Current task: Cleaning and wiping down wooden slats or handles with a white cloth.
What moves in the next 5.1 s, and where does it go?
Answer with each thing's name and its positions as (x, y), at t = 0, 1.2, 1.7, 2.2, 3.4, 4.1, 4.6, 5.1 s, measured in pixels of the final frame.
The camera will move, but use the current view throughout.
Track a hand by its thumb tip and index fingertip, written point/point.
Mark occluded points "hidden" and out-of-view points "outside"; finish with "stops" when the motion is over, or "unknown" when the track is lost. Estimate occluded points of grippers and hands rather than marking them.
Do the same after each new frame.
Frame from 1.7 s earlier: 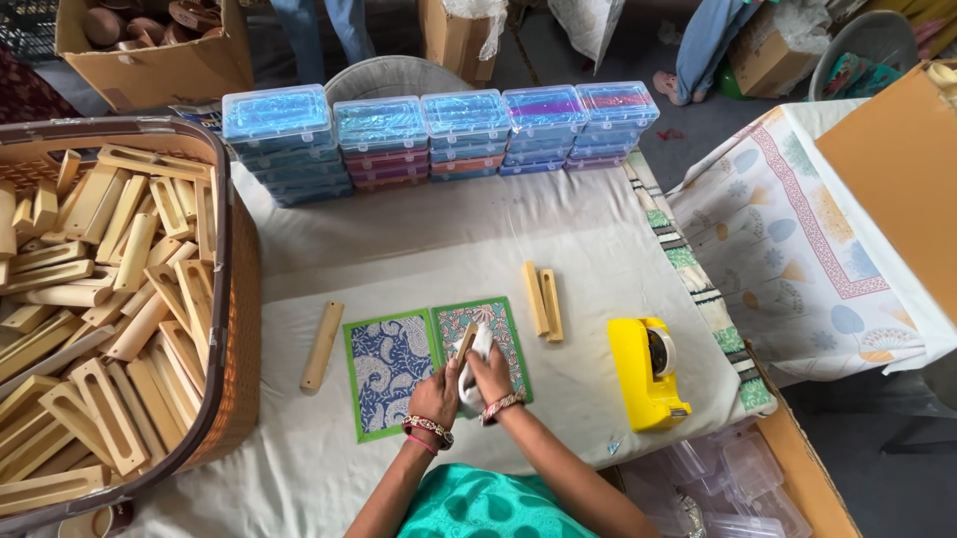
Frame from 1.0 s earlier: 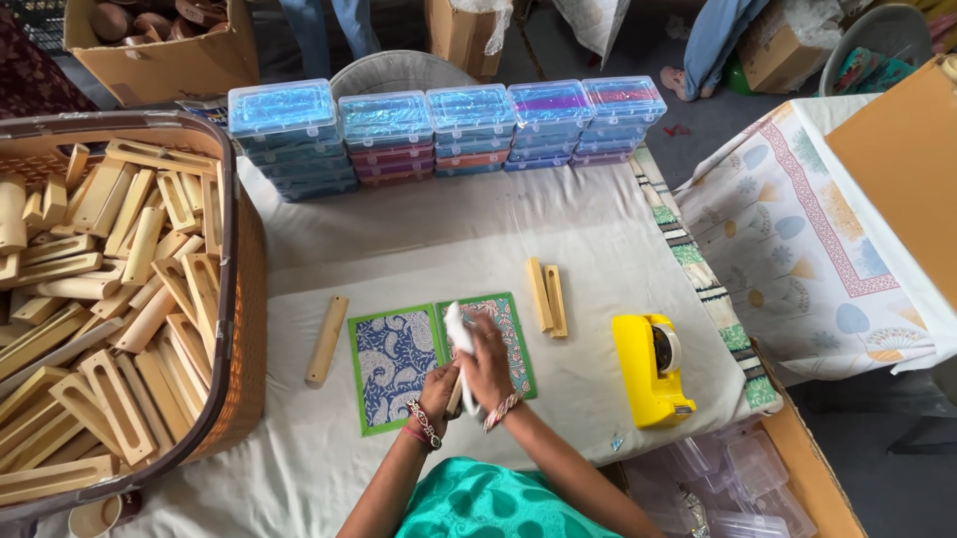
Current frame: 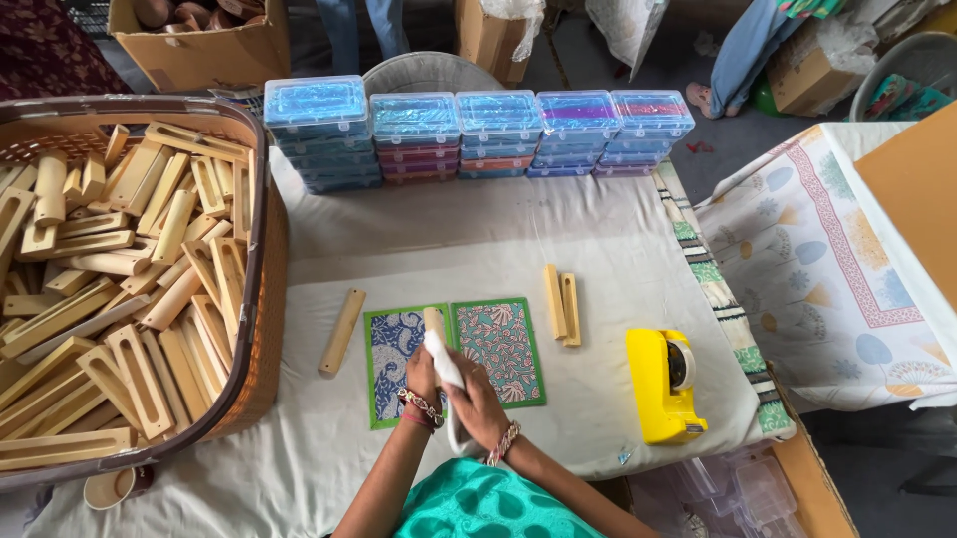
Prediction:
white cloth: (446, 374) (463, 335) (496, 340) (478, 347) (491, 372) (525, 386) stops
slotted wooden slat: (435, 338) (464, 376) (481, 347) (459, 368) (429, 342) (403, 290) (403, 299) (403, 299)
left hand: (425, 341)/(439, 339) (454, 348)/(476, 356) (465, 361)/(470, 349) (449, 354)/(472, 361) (426, 345)/(427, 336) (385, 316)/(373, 303) (333, 358)/(318, 338) (354, 385)/(347, 374)
right hand: (448, 382)/(451, 348) (466, 355)/(469, 326) (502, 303)/(504, 304) (483, 353)/(475, 332) (502, 379)/(490, 359) (536, 375)/(541, 352) (539, 375)/(546, 350) (510, 412)/(518, 378)

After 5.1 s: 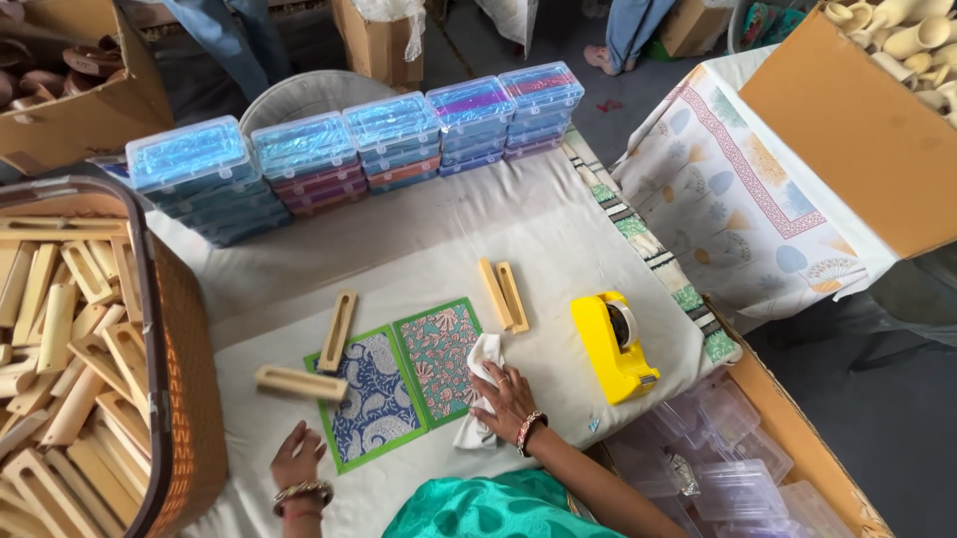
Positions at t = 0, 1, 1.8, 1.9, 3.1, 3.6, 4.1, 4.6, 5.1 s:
white cloth: (480, 386) (483, 394) (482, 399) (480, 401) (436, 384) (386, 407) (426, 377) (433, 372) (426, 410)
slotted wooden slat: (301, 384) (296, 376) (397, 374) (416, 373) (411, 382) (416, 371) (410, 384) (409, 383) (415, 374)
left hand: (311, 429)/(302, 419) (332, 383)/(297, 385) (381, 400)/(382, 389) (397, 394)/(397, 382) (410, 423)/(393, 402) stops
right hand: (473, 413)/(473, 378) (473, 415)/(479, 374) (500, 392)/(482, 375) (499, 390)/(482, 374) (437, 371)/(421, 379) (413, 420)/(391, 406) (442, 377)/(421, 352) (453, 362)/(429, 341) (439, 388)/(415, 386)

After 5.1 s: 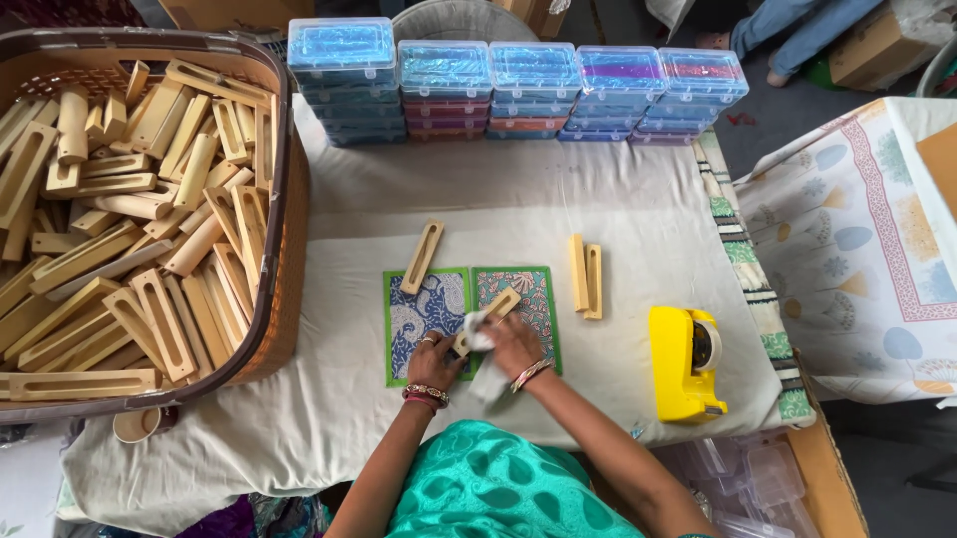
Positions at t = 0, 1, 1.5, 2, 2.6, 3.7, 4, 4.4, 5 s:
white cloth: (483, 356) (484, 325) (501, 335) (500, 351) (505, 326) (439, 339) (496, 338) (465, 344) (509, 335)
slotted wooden slat: (487, 318) (500, 312) (514, 309) (481, 311) (476, 323) (473, 324) (465, 337) (477, 330) (473, 335)
left hand: (461, 360)/(455, 337) (481, 349)/(492, 354) (493, 352)/(507, 346) (483, 363)/(483, 359) (454, 323)/(458, 321) (442, 356)/(438, 347) (451, 355)/(440, 335) (457, 357)/(449, 320) (457, 356)/(445, 319)
right hand: (501, 340)/(480, 330) (490, 323)/(494, 306) (545, 293)/(524, 301) (492, 333)/(494, 316) (489, 332)/(492, 317) (459, 362)/(442, 336) (504, 329)/(499, 310) (481, 352)/(467, 338) (524, 330)/(516, 314)

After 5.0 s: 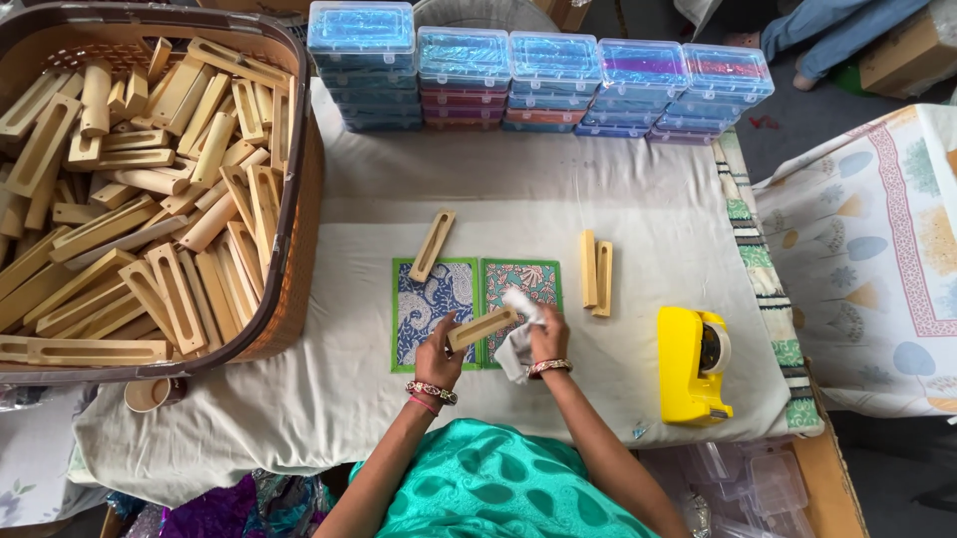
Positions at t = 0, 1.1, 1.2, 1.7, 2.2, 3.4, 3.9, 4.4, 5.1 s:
white cloth: (517, 329) (502, 327) (505, 315) (483, 307) (485, 310) (549, 377) stops
slotted wooden slat: (481, 327) (484, 327) (485, 331) (484, 335) (464, 301) (440, 240) (441, 242) (440, 238) (471, 231)
left hand: (465, 347)/(454, 310) (459, 333)/(462, 351) (464, 336)/(471, 352) (469, 335)/(478, 347) (484, 337)/(485, 337) (428, 251)/(423, 253) (436, 263)/(422, 262) (442, 264)/(422, 259) (451, 255)/(444, 226)
right hand: (533, 325)/(525, 309) (513, 320)/(516, 292) (511, 322)/(514, 293) (500, 336)/(488, 302) (482, 319)/(482, 310) (567, 347)/(573, 347) (565, 348)/(571, 351) stops

